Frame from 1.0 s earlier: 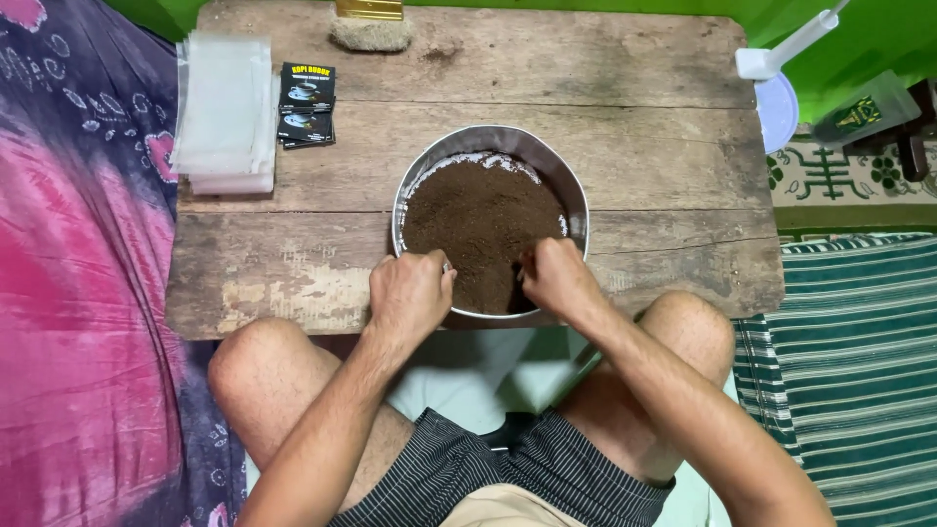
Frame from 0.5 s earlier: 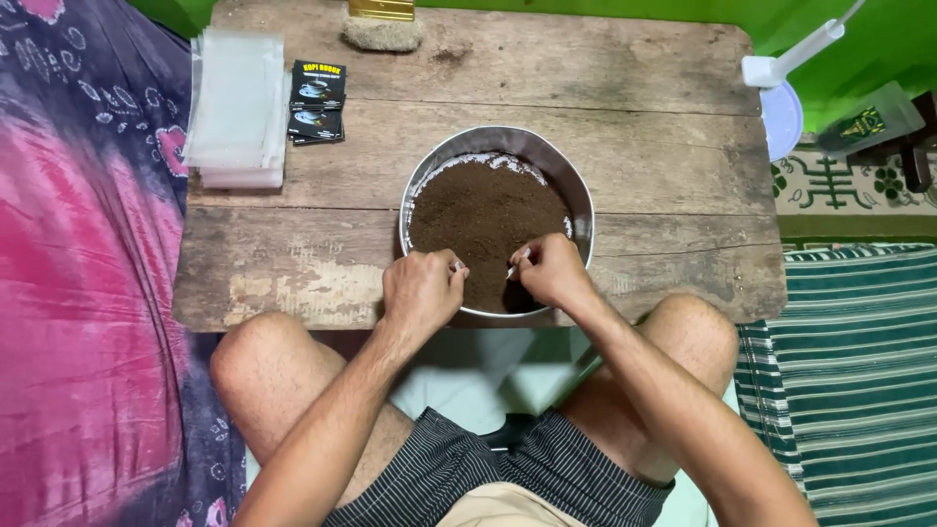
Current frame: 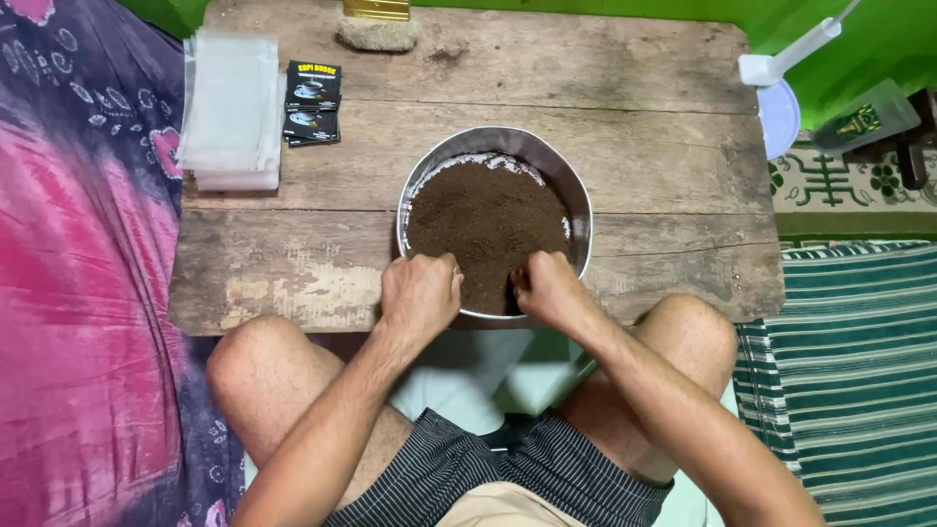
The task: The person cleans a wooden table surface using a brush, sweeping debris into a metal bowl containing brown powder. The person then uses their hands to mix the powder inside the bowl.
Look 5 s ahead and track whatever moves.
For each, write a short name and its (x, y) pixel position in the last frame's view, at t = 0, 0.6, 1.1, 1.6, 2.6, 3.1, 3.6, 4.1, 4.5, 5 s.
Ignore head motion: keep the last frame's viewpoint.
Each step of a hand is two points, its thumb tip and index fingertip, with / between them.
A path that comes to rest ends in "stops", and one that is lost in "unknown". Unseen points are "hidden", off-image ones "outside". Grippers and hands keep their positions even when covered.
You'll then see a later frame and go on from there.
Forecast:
small white plastic measuring spoon: (522, 258) (525, 248) (547, 237) (542, 224) (531, 198) (543, 197) (537, 235) (526, 242) (543, 240) (553, 232)
small metal spoon: (457, 272) (441, 266) (439, 256) (428, 243) (437, 237) (441, 234) (443, 238) (444, 243) (419, 224) (408, 235)
left hand: (454, 280)/(447, 284) (440, 275)/(437, 275) (439, 265)/(436, 262) (429, 248)/(428, 243) (433, 238)/(431, 235) (436, 236)/(435, 232) (437, 240)/(437, 236) (439, 243)/(438, 239) (418, 228)/(416, 226) (408, 242)/(406, 243)
right hand: (517, 288)/(518, 291) (543, 249)/(535, 244) (557, 238)/(554, 237) (535, 238)/(529, 238) (545, 203)/(538, 201) (559, 204)/(553, 202) (556, 231)/(546, 224) (534, 251)/(527, 247) (554, 244)/(547, 237) (568, 229)/(562, 226)

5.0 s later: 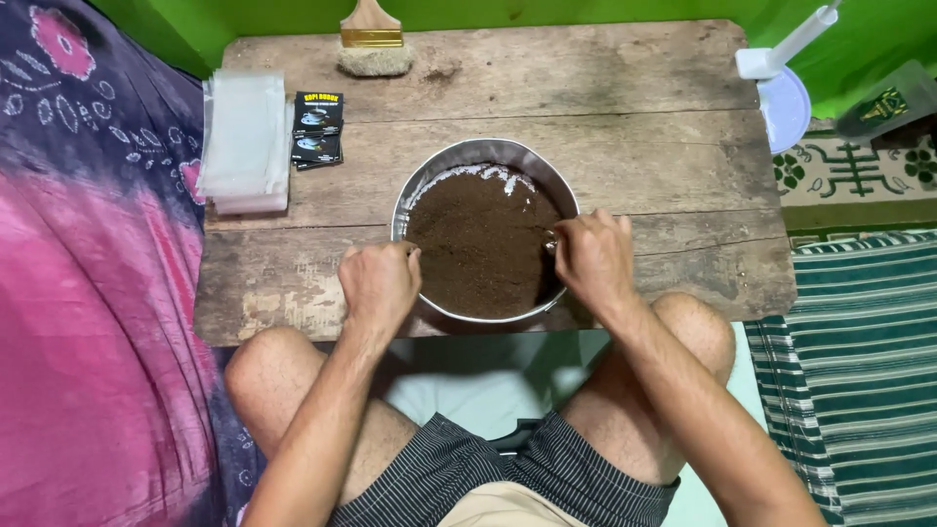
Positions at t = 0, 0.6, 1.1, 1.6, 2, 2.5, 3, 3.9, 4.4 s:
small white plastic measuring spoon: (552, 242) (525, 259) (525, 240) (544, 215) (545, 217) (530, 191) (536, 191) (535, 204) (524, 222)
small metal spoon: (413, 250) (455, 260) (455, 247) (442, 238) stops
left hand: (412, 257)/(411, 259) (453, 267)/(458, 263) (452, 249)/(454, 244) (436, 245)/(439, 241) (435, 243)/(437, 239) (441, 242)/(443, 238) stops
right hand: (566, 238)/(561, 235) (529, 262)/(525, 261) (532, 241)/(526, 236) (557, 218)/(551, 215) (553, 210)/(549, 207) (538, 202)/(534, 201) (543, 212)/(543, 210) (545, 201)/(539, 200) (533, 230)/(526, 230)

